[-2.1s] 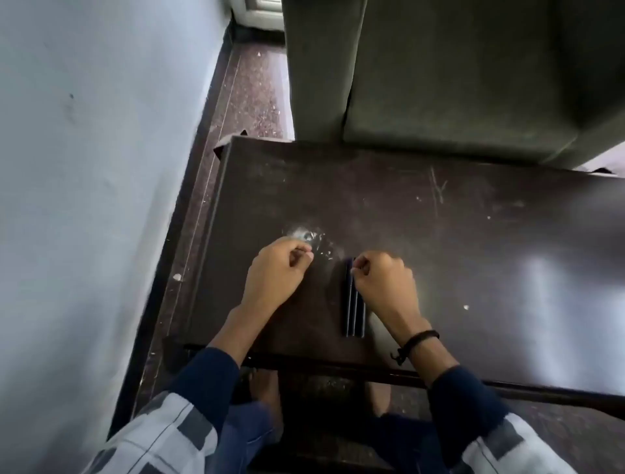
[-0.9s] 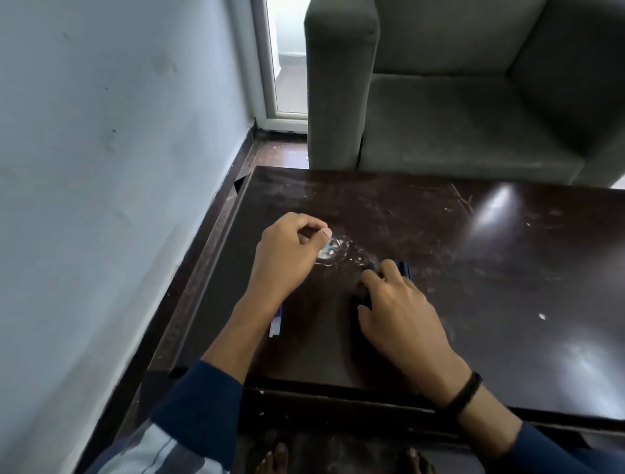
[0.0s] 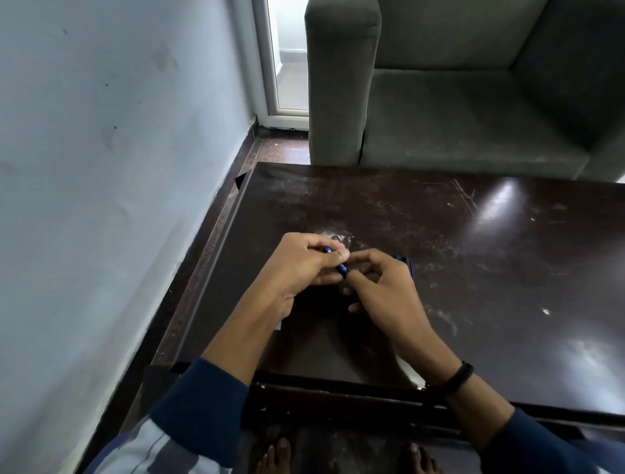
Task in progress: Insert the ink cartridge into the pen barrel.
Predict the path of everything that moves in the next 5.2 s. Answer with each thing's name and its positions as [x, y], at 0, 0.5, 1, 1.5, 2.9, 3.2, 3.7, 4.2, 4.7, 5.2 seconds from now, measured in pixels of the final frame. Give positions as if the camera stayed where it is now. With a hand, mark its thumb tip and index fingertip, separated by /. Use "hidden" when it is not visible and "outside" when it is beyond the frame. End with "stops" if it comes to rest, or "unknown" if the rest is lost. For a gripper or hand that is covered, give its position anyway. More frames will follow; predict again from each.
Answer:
black pen barrel: hidden hidden hidden hidden [312, 231] [316, 234] [321, 240] [317, 246] [317, 252] [313, 248]
black pen cap: [336, 261] [335, 254] [335, 254] [309, 245] [345, 297] stops
left hand: [345, 256]/[345, 252] [345, 253]/[345, 244] [343, 252]/[346, 240] [316, 234]/[318, 226] [331, 233]/[334, 231] [338, 238]/[342, 237] [338, 243]/[340, 246] [334, 242]/[336, 243] stops
right hand: [346, 272]/[339, 261] [346, 265]/[341, 253] [347, 265]/[337, 244] [351, 266]/[340, 262] [358, 256]/[358, 256] [360, 255]/[358, 259] [356, 262]/[358, 264] [355, 261]/[358, 258] [362, 254]/[360, 256] [361, 252]/[357, 256]

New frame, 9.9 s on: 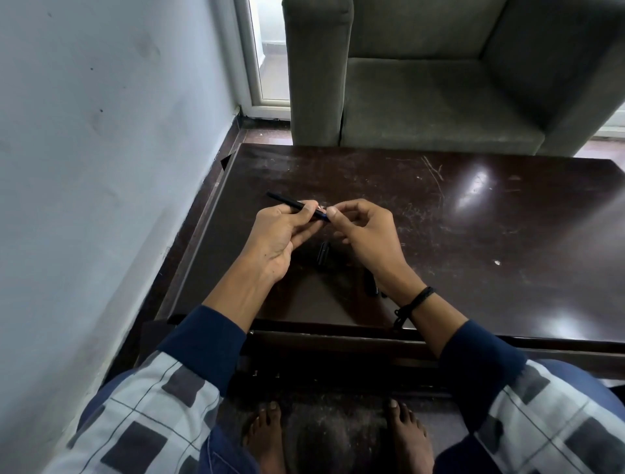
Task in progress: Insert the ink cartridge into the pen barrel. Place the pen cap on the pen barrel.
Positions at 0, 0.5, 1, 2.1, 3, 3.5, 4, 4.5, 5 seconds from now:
black pen barrel: [294, 204] [295, 204] [295, 204] [295, 205] [287, 201] [255, 188] [264, 192] [279, 196] [274, 195]
black and blue pen grip section: [325, 218] [326, 219] [325, 217] [325, 218] [325, 217] [344, 236] [338, 252] stops
blue ink cartridge: hidden hidden hidden hidden [319, 214] [297, 197] [305, 199] [321, 200] [344, 190]
left hand: [314, 209]/[318, 208] [313, 210]/[317, 208] [314, 210]/[320, 209] [315, 209]/[319, 208] [305, 204]/[311, 203] [276, 188]/[280, 187] [286, 192]/[290, 191] [296, 197]/[303, 195] [292, 195]/[299, 193]
right hand: [331, 210]/[332, 210] [332, 214]/[333, 217] [325, 218]/[332, 210] [329, 214]/[331, 213] [332, 221]/[333, 214] [342, 240]/[333, 234] [346, 237]/[343, 227] [342, 210]/[339, 198] [365, 189]/[359, 185]

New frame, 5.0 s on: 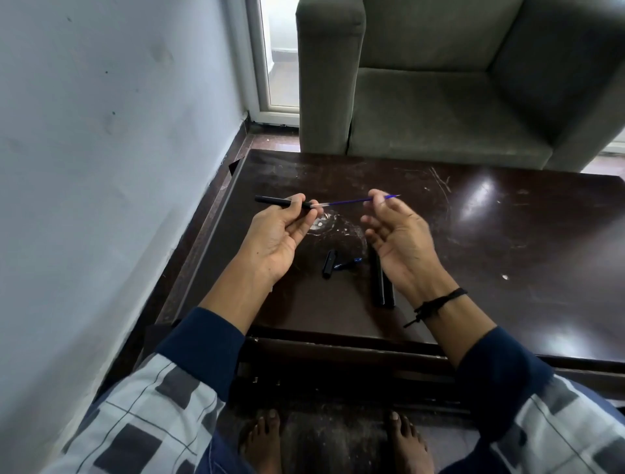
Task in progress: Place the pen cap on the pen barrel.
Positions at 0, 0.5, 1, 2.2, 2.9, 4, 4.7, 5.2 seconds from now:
black pen barrel: [284, 202] [279, 200] [277, 198] [254, 186] [256, 187] [291, 196] [295, 202] [284, 198]
blue ink cartridge: [355, 200] [403, 246] [402, 271] [388, 273] stops
blue ink cartridge: hidden hidden hidden [276, 259] [292, 257] [320, 213] stops
left hand: [302, 203]/[309, 201] [299, 200]/[305, 199] [297, 198]/[303, 198] [273, 183]/[278, 183] [275, 184]/[279, 183] [308, 204]/[314, 201] [311, 210]/[316, 208] [303, 203]/[307, 203]
right hand: [375, 200]/[369, 196] [394, 216]/[398, 229] [394, 240]/[410, 242] [284, 279]/[265, 270] [289, 277]/[278, 276] [323, 215]/[323, 211] [324, 221]/[323, 217] [328, 220]/[325, 216]

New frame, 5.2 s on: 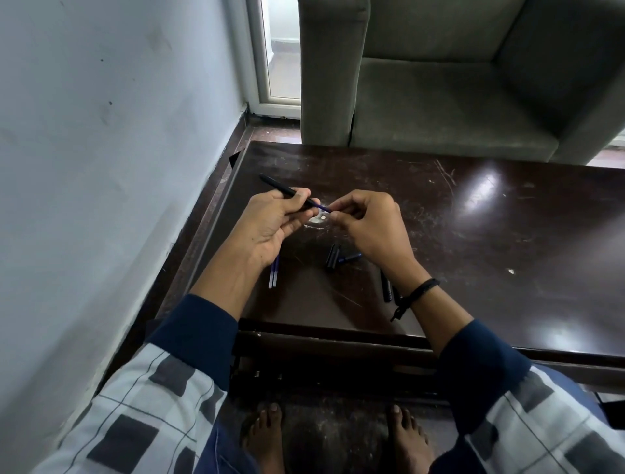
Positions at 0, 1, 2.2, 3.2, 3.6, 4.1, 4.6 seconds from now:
black and blue pen grip section: [350, 258] [348, 258] [329, 212] stops
right hand: [332, 213]/[329, 209] [356, 260]/[348, 254] [334, 218]/[334, 210] [337, 209]/[331, 205] [332, 216]/[334, 207] [331, 212]/[334, 205] [329, 213]/[335, 201]

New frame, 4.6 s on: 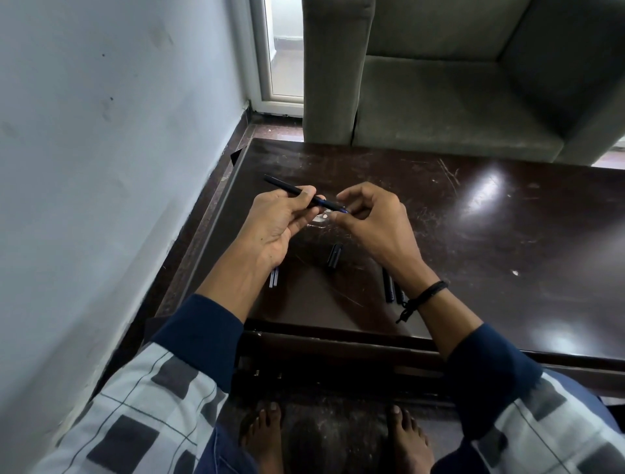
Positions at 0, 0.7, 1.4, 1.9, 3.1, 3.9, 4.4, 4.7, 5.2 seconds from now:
right hand: [331, 212]/[338, 200] [335, 204]/[336, 212] [331, 207]/[334, 202] [333, 207]/[332, 212] [332, 210]/[335, 210] [325, 215]/[333, 212] [329, 214]/[331, 214] [328, 213]/[331, 212] [334, 208]/[332, 223]

